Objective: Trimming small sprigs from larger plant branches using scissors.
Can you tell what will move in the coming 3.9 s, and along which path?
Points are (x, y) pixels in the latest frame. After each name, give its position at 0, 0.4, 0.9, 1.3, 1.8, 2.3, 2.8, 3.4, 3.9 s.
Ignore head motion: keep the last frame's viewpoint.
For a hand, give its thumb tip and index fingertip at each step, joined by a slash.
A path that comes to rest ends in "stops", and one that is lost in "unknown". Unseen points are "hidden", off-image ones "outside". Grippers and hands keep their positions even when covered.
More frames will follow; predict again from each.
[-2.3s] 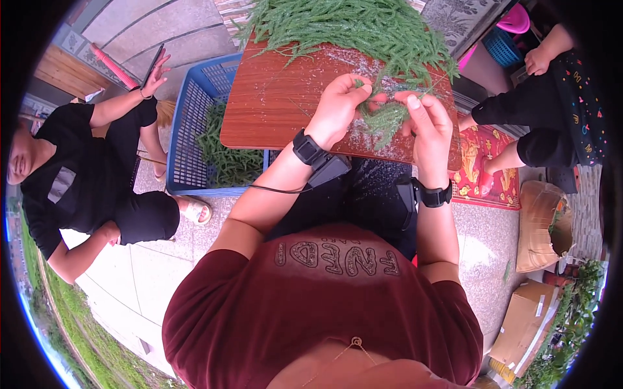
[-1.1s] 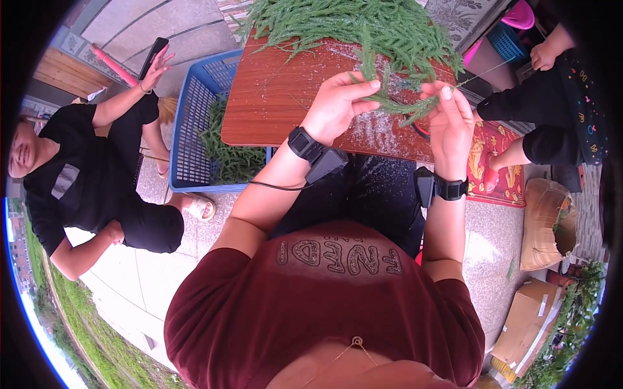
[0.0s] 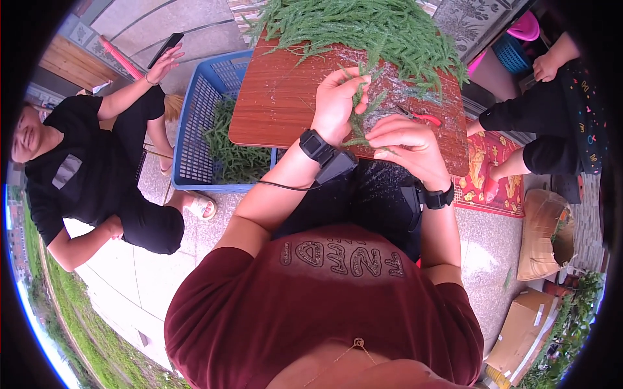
green feathery plant branch: (362, 109) (391, 117) (394, 114) (394, 115) (391, 124) (394, 121) (399, 131) (396, 113) (398, 105)
left hand: (366, 77)/(363, 75) (384, 88)/(383, 85) (389, 106)/(390, 93) (390, 100)/(389, 94) (391, 99)/(395, 101) (393, 103)/(397, 105) (402, 112)/(403, 113) (396, 103)/(397, 101) (406, 106)/(403, 106)
right hand: (379, 155)/(373, 149) (420, 103)/(413, 99) (412, 106)/(406, 99) (411, 105)/(405, 95) (419, 102)/(411, 94) (411, 116)/(394, 133) (412, 116)/(402, 132) (406, 109)/(401, 102) (411, 108)/(410, 99)

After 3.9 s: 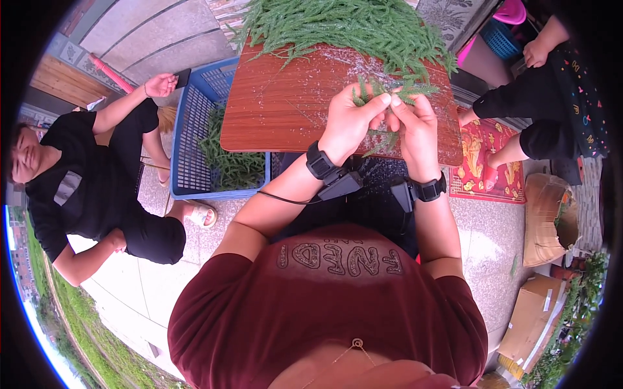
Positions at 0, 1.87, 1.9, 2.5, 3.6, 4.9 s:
green feathery plant branch: (384, 99) (374, 116) (374, 117) (373, 122) (388, 120) (375, 121)
left hand: (390, 100)/(388, 100) (376, 94)/(379, 100) (377, 94)/(380, 100) (379, 105)/(380, 107) stops
right hand: (397, 101)/(395, 92) (391, 108)/(391, 100) (391, 108)/(390, 100) (381, 116)/(384, 122) (392, 112)/(398, 106) (381, 112)/(391, 117)

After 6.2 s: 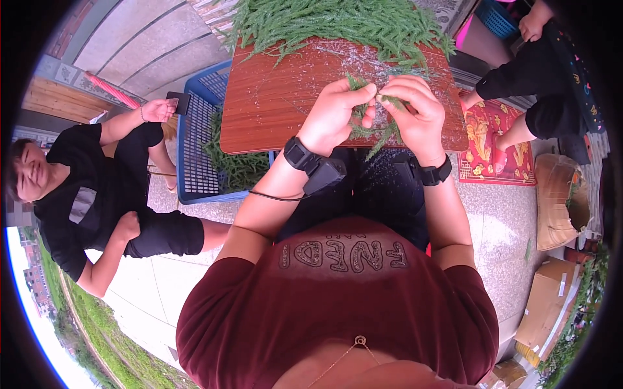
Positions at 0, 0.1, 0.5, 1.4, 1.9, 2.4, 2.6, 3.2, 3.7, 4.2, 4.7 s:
green feathery plant branch: (376, 109) (377, 111) (385, 119) (374, 113) (378, 104) (378, 106) (377, 102) (381, 126) (386, 114) (385, 80) (359, 66)
left hand: (371, 85)/(374, 90) (370, 85)/(373, 91) (382, 97)/(385, 102) (375, 96)/(374, 97) (375, 91)/(377, 88) (375, 94)/(376, 96) (375, 90)/(378, 89) (378, 101)/(387, 107) (374, 95)/(383, 100) (360, 79)/(374, 85) (341, 63)/(347, 59)
right hand: (388, 97)/(386, 86) (390, 99)/(388, 87) (399, 102)/(378, 112) (381, 109)/(388, 110) (394, 88)/(382, 91) (390, 87)/(393, 84) (390, 87)/(388, 92) (391, 90)/(388, 98) (407, 84)/(396, 92) (408, 89)/(405, 81) (416, 101)/(420, 85)

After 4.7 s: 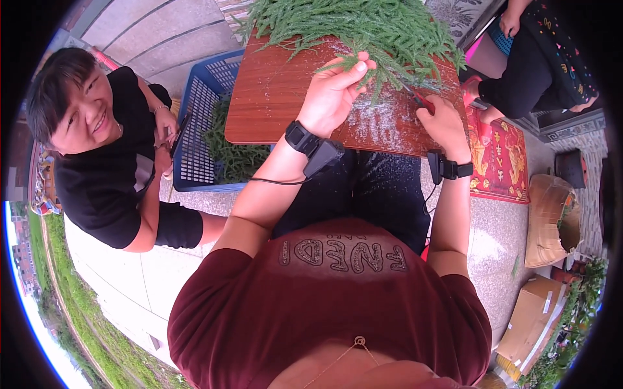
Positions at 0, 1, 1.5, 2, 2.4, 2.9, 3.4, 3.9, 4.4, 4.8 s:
green feathery plant branch: (378, 70) (364, 56) (366, 62) (370, 74) (373, 75) (374, 72) (368, 63) (402, 82) (286, 30) hidden
red-handled scissors: (421, 99) (394, 89) (394, 89) (394, 92) (394, 94) (398, 91) (406, 106) stops
left hand: (360, 64)/(367, 61) (357, 65)/(353, 67) (370, 75)/(367, 76) (379, 86)/(378, 84) (378, 88)/(379, 84) (376, 81)/(378, 80) (364, 71)/(366, 69) (387, 88)/(393, 87) (270, 41)/(277, 40) (191, 75)/(199, 70)
right hand: (424, 111)/(430, 96) (387, 110)/(388, 104) (385, 103)/(390, 102) (380, 106)/(386, 108) (380, 107)/(384, 107) (389, 99)/(381, 106) (406, 108)/(420, 94) (414, 95)/(407, 88) (406, 84)/(404, 78) (417, 62)/(425, 63)

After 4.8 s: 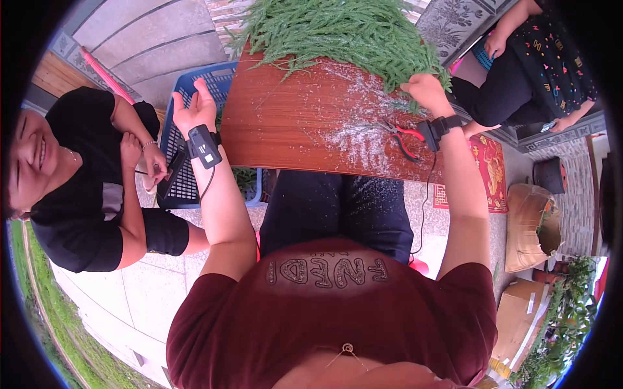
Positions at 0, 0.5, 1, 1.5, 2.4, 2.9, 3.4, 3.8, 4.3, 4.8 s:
green feathery plant branch: hidden (414, 93) (388, 131) (395, 111) (402, 119) (401, 121) (393, 118) (391, 131) (381, 137) (372, 133)
red-handled scissors: (400, 135) (400, 135) (400, 135) (400, 135) (400, 135) (400, 135) (403, 136) (404, 136) (405, 136) (434, 145)
left hand: (180, 89)/(188, 84) (371, 100)/(382, 105) (373, 102)/(386, 112) (384, 119)/(385, 109) (378, 112)/(378, 99) (379, 115)/(387, 117) (375, 113)/(379, 110) (384, 119)/(387, 115) (382, 114)/(381, 110) (372, 110)/(371, 112)
right hand: (405, 85)/(412, 86) (433, 102)/(426, 99) (407, 128)/(398, 126) (410, 127)/(408, 118) (419, 127)/(410, 117) (499, 103)/(499, 87) (402, 134)/(403, 120) (409, 131)/(403, 118) (403, 145)/(414, 129) (428, 155)/(416, 147)

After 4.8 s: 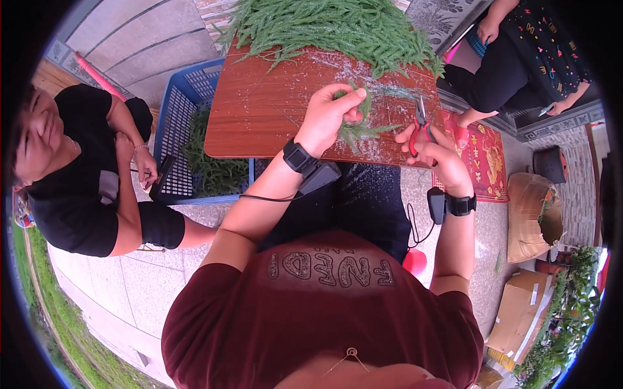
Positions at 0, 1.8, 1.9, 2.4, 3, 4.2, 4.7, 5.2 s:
green feathery plant branch: (360, 119) (363, 127) (363, 128) (363, 121) (352, 116) (360, 96) (354, 114) (368, 129)
red-handled scissors: (422, 124) (379, 118) (379, 119) (387, 117) (381, 119) (382, 125) stops
left hand: (359, 96)/(358, 97) (369, 111)/(363, 108) (368, 111)/(362, 107) (362, 101)/(359, 101) (355, 88)/(355, 94) (356, 89)/(366, 99) (352, 93)/(353, 85) (358, 96)/(364, 97)
right hand: (419, 139)/(407, 131) (366, 135)/(373, 131) (366, 135)/(372, 129) (375, 124)/(370, 128) (377, 128)/(391, 110) (383, 118)/(377, 114) (377, 152)/(371, 143) (405, 109)/(397, 103)

